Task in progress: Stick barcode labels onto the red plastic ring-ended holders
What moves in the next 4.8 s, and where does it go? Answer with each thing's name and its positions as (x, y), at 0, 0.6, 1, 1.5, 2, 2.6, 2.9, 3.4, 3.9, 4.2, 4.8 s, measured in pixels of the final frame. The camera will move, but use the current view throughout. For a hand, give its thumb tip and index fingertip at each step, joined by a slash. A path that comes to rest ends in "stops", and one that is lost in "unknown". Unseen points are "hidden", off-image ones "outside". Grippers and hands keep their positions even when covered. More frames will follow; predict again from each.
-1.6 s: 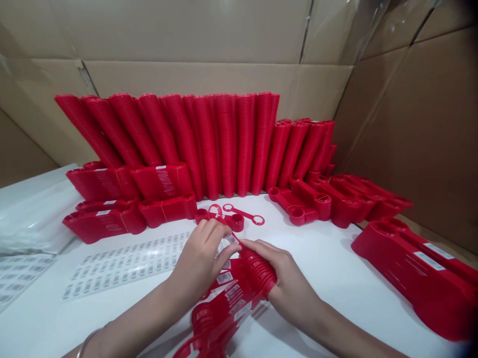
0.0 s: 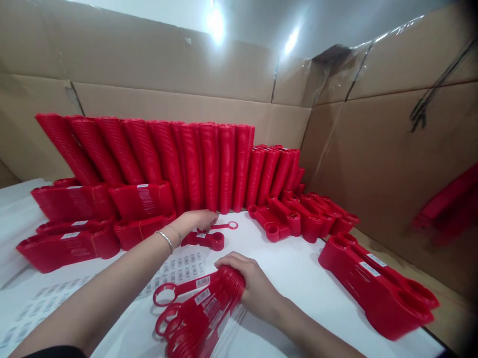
bunch of labelled red holders: (205, 308) (210, 296) (209, 298) (203, 334) (202, 326) (204, 321) (203, 323) (201, 332) (205, 339) (208, 330) (214, 294)
single red ring-ended holder: (221, 226) (215, 212) (200, 247) (179, 277) (186, 267) (192, 259) (192, 260) (193, 260) (187, 270) (183, 283) (203, 268)
left hand: (215, 231)/(212, 229) (212, 215)/(210, 213) (187, 255)/(189, 255) (155, 251)/(163, 248) (162, 247)/(159, 250) (189, 263)/(183, 270) (190, 262)/(185, 270) (194, 263)/(187, 265) (181, 249)/(168, 226) (175, 280)/(181, 275) (189, 301)/(202, 291)
right hand: (228, 285)/(212, 271) (236, 273)/(219, 255) (231, 273)/(219, 253) (209, 305)/(204, 296) (209, 290)/(208, 286) (214, 300)/(209, 285) (212, 306)/(208, 287) (208, 321)/(204, 302) (205, 328)/(202, 310) (210, 309)/(206, 301) (232, 279)/(223, 262)

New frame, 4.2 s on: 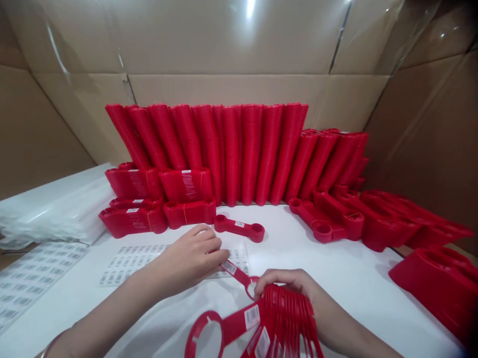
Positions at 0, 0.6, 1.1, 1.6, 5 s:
bunch of labelled red holders: (265, 326) (263, 287) (249, 293) (247, 301) (241, 221)
single red ring-ended holder: (232, 270) (250, 258) hidden hidden hidden
left hand: (222, 264)/(226, 260) (245, 291)/(254, 282) (243, 253)/(242, 249) unknown
right hand: (267, 305)/(258, 294) (280, 275)/(267, 254) (280, 280)/(264, 262) (284, 283)/(265, 269) (251, 223)/(254, 225)

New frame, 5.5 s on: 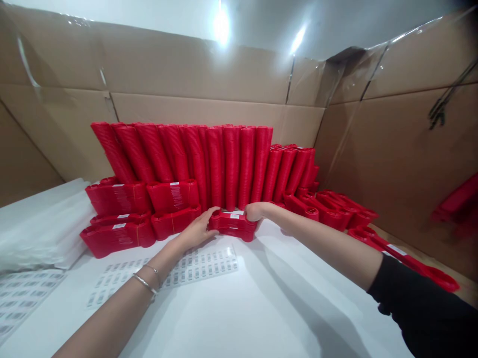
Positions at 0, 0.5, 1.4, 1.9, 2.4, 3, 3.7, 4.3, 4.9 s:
bunch of labelled red holders: (233, 225) (233, 227) (231, 229) (215, 233) (180, 238) (150, 249) (117, 250) (110, 252) (106, 251)
barcode label sheet: (164, 273) (164, 273) (164, 273) (164, 273) (151, 286) (121, 315) stops
stack of unlabelled red holders: (176, 223) (176, 223) (176, 223) (176, 223) (176, 223) (176, 223) (176, 223) (176, 223) (194, 234)
left hand: (219, 231)/(220, 208) (223, 223)/(221, 214) (222, 224)/(219, 214) (199, 232)/(199, 214) unknown
right hand: (242, 229)/(244, 231) (247, 232)/(241, 234) (238, 239)/(237, 230) (220, 244)/(220, 233) (185, 249)/(181, 237) (156, 255)/(160, 234) (135, 255)/(140, 246) (154, 242)/(152, 237) (192, 231)/(194, 229)

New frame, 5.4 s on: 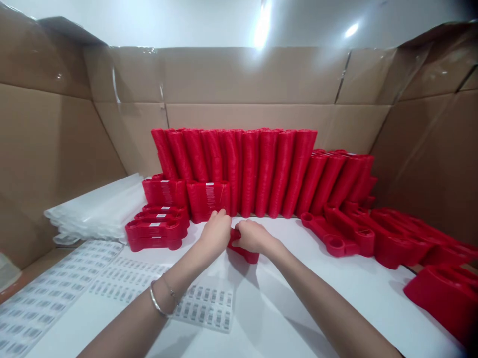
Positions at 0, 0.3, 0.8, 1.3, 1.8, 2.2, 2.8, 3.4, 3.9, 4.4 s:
stack of unlabelled red holders: (242, 247) (245, 248) (244, 239) (240, 242) (238, 240) (241, 240) (247, 234) (248, 209) (238, 218) (246, 230)
thin rubber band: (220, 227) (221, 225) (223, 222) (225, 219) (224, 217) hidden hidden hidden hidden hidden
left hand: (227, 229)/(231, 234) (229, 233)/(235, 234) (220, 220)/(217, 222) (222, 210)/(220, 210) (224, 212)/(224, 204) (218, 234)/(221, 232) (234, 244)/(238, 234) (238, 229)/(229, 199) (236, 209)/(232, 185) (234, 235)/(235, 219)
right hand: (235, 242)/(239, 242) (235, 241)/(236, 241) (251, 246)/(249, 241) (248, 246)/(246, 243) (246, 243)/(244, 241) (250, 247)/(247, 240) (255, 243)/(254, 236) (254, 226)/(258, 225) (239, 234)/(240, 233) (253, 240)/(253, 231)

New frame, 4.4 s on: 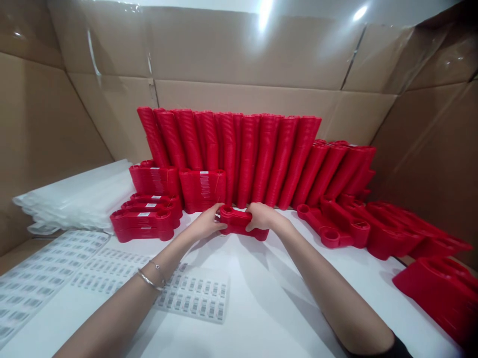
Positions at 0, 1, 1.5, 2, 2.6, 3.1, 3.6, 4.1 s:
barcode label sheet: (152, 285) (152, 285) (152, 285) (152, 285) (152, 285) (176, 291) (172, 296) (175, 296)
stack of unlabelled red holders: (241, 221) (242, 211) (222, 214) (231, 230) (244, 254) (251, 244) (238, 253) (236, 254)
left hand: (228, 226)/(230, 209) (231, 223)/(229, 198) (229, 187)/(228, 171) (232, 191)/(231, 181) (225, 225)/(227, 199) (214, 285)/(216, 264) (215, 264)/(217, 263) (243, 265)/(239, 275)
right hand: (249, 231)/(248, 222) (250, 223)/(252, 219) (219, 232)/(209, 228) (255, 249)/(229, 244) (251, 291)/(243, 285) (268, 277)/(260, 270) (263, 283)/(254, 279) (259, 282)/(251, 279)

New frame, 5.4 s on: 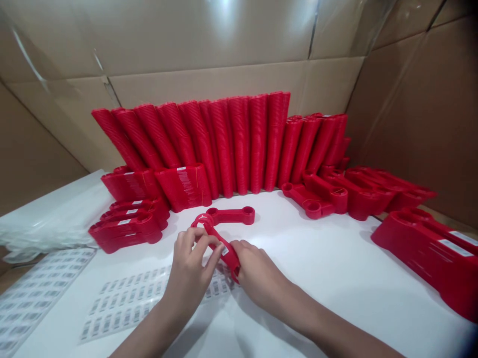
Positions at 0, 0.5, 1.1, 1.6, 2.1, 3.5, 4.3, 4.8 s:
stack of unlabelled red holders: (220, 246) (214, 248) (226, 241) (220, 253) (222, 252) (221, 247) (219, 254) (215, 261)
left hand: (217, 245)/(214, 242) (191, 237)/(195, 225) (203, 257)/(203, 245) (193, 257)/(197, 259) (214, 249)/(215, 258) (187, 243)/(198, 236) (189, 261)/(188, 268) (206, 252)/(203, 258)
right hand: (239, 267)/(233, 266) (240, 267)/(226, 267) (246, 256)/(225, 238) (242, 269)/(228, 268) (242, 270)/(231, 267) (245, 260)/(225, 247) (244, 270)/(226, 262) (238, 275)/(221, 267)

